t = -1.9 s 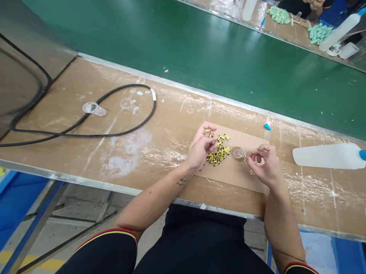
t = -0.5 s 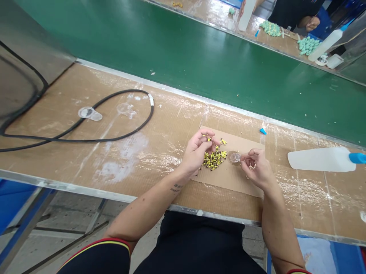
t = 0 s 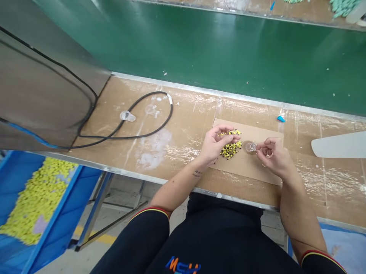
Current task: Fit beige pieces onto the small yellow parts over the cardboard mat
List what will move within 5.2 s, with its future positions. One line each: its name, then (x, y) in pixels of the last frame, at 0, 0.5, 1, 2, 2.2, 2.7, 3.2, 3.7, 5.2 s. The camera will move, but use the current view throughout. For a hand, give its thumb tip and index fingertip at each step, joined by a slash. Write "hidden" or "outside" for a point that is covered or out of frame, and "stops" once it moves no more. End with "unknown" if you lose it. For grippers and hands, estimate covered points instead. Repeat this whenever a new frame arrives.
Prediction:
small yellow and black part: (233, 137) (242, 144) (244, 150) (248, 151) (247, 151) (247, 153) (248, 154) (247, 157) (250, 160)
tiny beige piece: (256, 149) (269, 147) (264, 149) (250, 148) (250, 148) (248, 150) hidden hidden hidden
left hand: (236, 136)/(231, 132) (244, 147)/(231, 145) (249, 156)/(234, 152) (247, 151)/(244, 148) (248, 151)/(244, 150) (249, 151)/(243, 152) (250, 154)/(245, 153) (252, 163)/(245, 156) (249, 163)/(249, 163)
right hand: (258, 149)/(266, 146) (269, 148)/(287, 143) (267, 150)/(273, 139) (249, 154)/(270, 148) (249, 154)/(268, 149) (249, 154)/(262, 152) (249, 154)/(260, 156) (248, 157)/(253, 157) (250, 161)/(264, 150)

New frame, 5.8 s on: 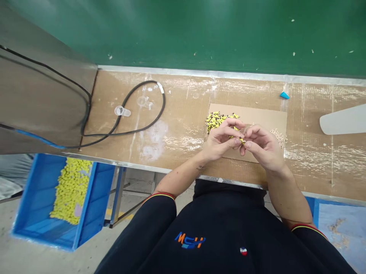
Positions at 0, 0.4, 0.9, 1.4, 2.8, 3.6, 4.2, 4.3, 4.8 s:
small yellow and black part: (242, 141) (243, 140) (241, 140) (186, 106) stops
small yellow and black part: hidden hidden hidden hidden (219, 114) (222, 121) (220, 118) (220, 119) (226, 132)
left hand: (238, 143)/(243, 140) (240, 144)/(244, 136) (240, 144)/(242, 140) (182, 110)/(182, 108) (217, 115)/(217, 112) (228, 126)/(233, 122) (223, 122)/(226, 126) (222, 122)/(221, 128) (244, 142)/(226, 140)
right hand: (242, 144)/(247, 141) (241, 145)/(248, 145) (238, 146)/(245, 147) (288, 122)/(288, 120) (275, 133)/(276, 137) (275, 130)/(275, 132) (268, 131)/(265, 132) (271, 130)/(268, 131) (246, 141)/(244, 141)

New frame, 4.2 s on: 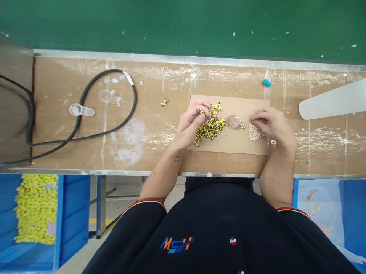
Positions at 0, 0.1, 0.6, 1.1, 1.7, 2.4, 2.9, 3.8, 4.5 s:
small yellow and black part: (201, 112) (200, 113) (209, 126) (212, 124) (198, 113) (206, 109) (212, 115) (217, 126) (227, 130)
tiny beige piece: hidden hidden (229, 131) (228, 137) (246, 118) (239, 122) (241, 120) (237, 126) (230, 127)
left hand: (205, 116)/(209, 120) (203, 116)/(204, 123) (229, 135)/(210, 135) (231, 138)/(211, 133) (201, 112)/(200, 123) (209, 112)/(208, 102) (216, 118)/(211, 109) (221, 128)/(216, 121) (227, 133)/(227, 125)
right hand: (253, 121)/(250, 122) (255, 120)/(253, 121) (230, 134)/(228, 135) (227, 138)/(233, 136) (245, 123)/(258, 111) (242, 122)/(248, 116) (243, 123)/(259, 118) (237, 128)/(251, 126) (232, 130)/(244, 128)

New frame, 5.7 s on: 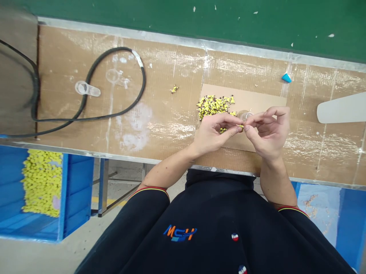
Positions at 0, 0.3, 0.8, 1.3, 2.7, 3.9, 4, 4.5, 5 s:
small yellow and black part: (241, 127) (241, 126) (241, 125) (240, 124) (239, 129) (183, 92) stops
small yellow and black part: hidden hidden hidden hidden hidden hidden hidden (201, 103) (232, 126)
tiny beige piece: hidden hidden hidden hidden hidden hidden hidden (273, 115) (245, 131)
left hand: (242, 131)/(244, 125) (240, 130)/(243, 128) (238, 130)/(241, 130) (242, 129)/(243, 124) (240, 133)/(238, 129) (214, 109)/(217, 107) (215, 109)/(217, 106) (202, 87)/(202, 106) (248, 137)/(237, 136)
right hand: (243, 128)/(262, 121) (242, 128)/(262, 122) (241, 127)/(261, 122) (241, 126)/(260, 115) (242, 133)/(250, 128) (263, 125)/(261, 126) (264, 124)/(263, 127) (274, 115)/(273, 117) (242, 135)/(259, 120)

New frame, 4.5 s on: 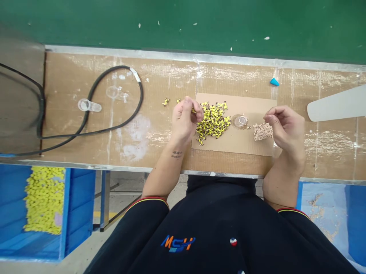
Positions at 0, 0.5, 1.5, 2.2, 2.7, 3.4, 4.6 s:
small yellow and black part: (194, 111) (225, 131) (224, 131) (213, 116) (213, 113) (216, 115) (224, 122)
tiny beige piece: (265, 116) (237, 134) (236, 135) (248, 120) (246, 122) (246, 122) (242, 130)
left hand: (193, 97)/(196, 114) (240, 140)/(231, 139) (240, 137)/(234, 140) (215, 118)/(223, 119) (219, 118)/(220, 111) (221, 116)/(224, 110) (228, 125)/(231, 123)
right hand: (265, 117)/(265, 118) (236, 138)/(248, 123) (234, 138)/(237, 137) (251, 122)/(249, 123) (248, 123)/(246, 123) (249, 122)/(247, 123) (241, 130)/(243, 130)

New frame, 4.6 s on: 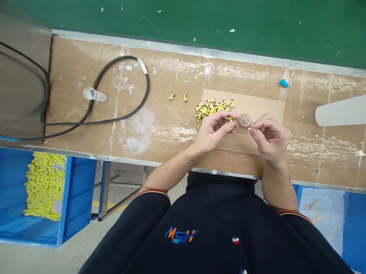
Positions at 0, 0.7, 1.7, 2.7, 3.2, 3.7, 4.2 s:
small yellow and black part: (231, 120) (241, 132) (240, 132) (241, 134) (203, 97) (171, 97) (172, 92)
tiny beige piece: (249, 129) (242, 133) hidden hidden hidden hidden hidden
left hand: (236, 124)/(238, 122) (241, 136)/(244, 133) (237, 132)/(239, 132) (239, 142)/(240, 132) (200, 102)/(200, 98) (185, 96)/(182, 90) (209, 114)/(212, 111)
right hand: (248, 130)/(250, 130) (242, 134)/(244, 134) (239, 132)/(242, 133) (238, 140)/(245, 140) (248, 133)/(255, 124) (277, 116)/(279, 111) (260, 130)/(258, 128)

